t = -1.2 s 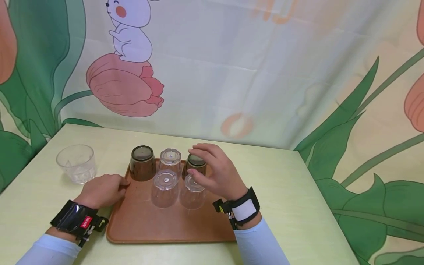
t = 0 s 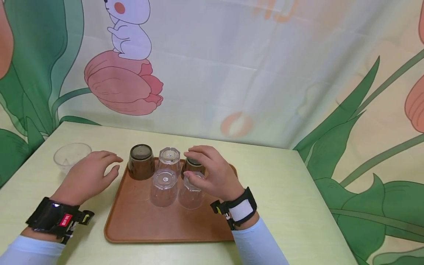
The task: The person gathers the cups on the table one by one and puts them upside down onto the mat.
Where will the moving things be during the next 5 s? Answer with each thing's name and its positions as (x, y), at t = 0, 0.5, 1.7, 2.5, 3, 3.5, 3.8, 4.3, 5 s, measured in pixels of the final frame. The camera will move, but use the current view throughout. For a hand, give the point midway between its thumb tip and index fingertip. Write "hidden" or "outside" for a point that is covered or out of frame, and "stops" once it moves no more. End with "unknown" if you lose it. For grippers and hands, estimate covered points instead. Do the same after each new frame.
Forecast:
clear faceted plastic cup: (72, 159) (72, 159) (72, 159) (72, 159) (81, 160) (90, 157) (97, 155) (108, 155) (133, 165)
left hand: (126, 161) (111, 152) (101, 150) (102, 148) (101, 151) (106, 145) (109, 143) (118, 142) (136, 151)

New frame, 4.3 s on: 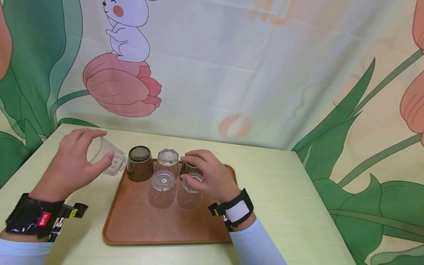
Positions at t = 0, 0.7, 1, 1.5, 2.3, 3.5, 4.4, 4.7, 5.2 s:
clear faceted plastic cup: (106, 156) (131, 165) (138, 168) (153, 173) (158, 176) (164, 172) (160, 175) stops
left hand: (116, 143) (134, 153) (139, 155) (151, 159) (155, 162) (131, 163) (129, 179) stops
right hand: (181, 164) (178, 166) (177, 166) (171, 171) (167, 175) (174, 167) (170, 169) stops

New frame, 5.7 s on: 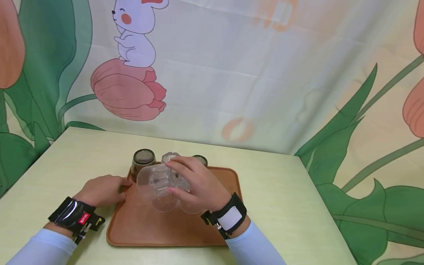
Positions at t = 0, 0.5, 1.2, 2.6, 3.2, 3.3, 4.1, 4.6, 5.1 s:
clear faceted plastic cup: (158, 180) (143, 179) (133, 183) (136, 193) (137, 193) (137, 193) (138, 194) stops
right hand: (167, 172) (154, 170) (138, 172) (131, 180) (132, 179) (132, 179) (132, 182) (132, 182) (137, 177)

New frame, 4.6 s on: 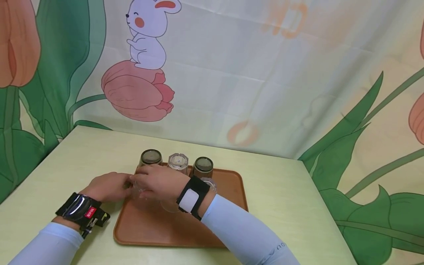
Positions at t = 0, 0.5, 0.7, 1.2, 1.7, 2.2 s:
left hand: (141, 180) (142, 182) (143, 182) (142, 182) (141, 181) (134, 166)
right hand: (139, 181) (145, 176) (153, 172) (174, 164) (191, 161) (197, 158)

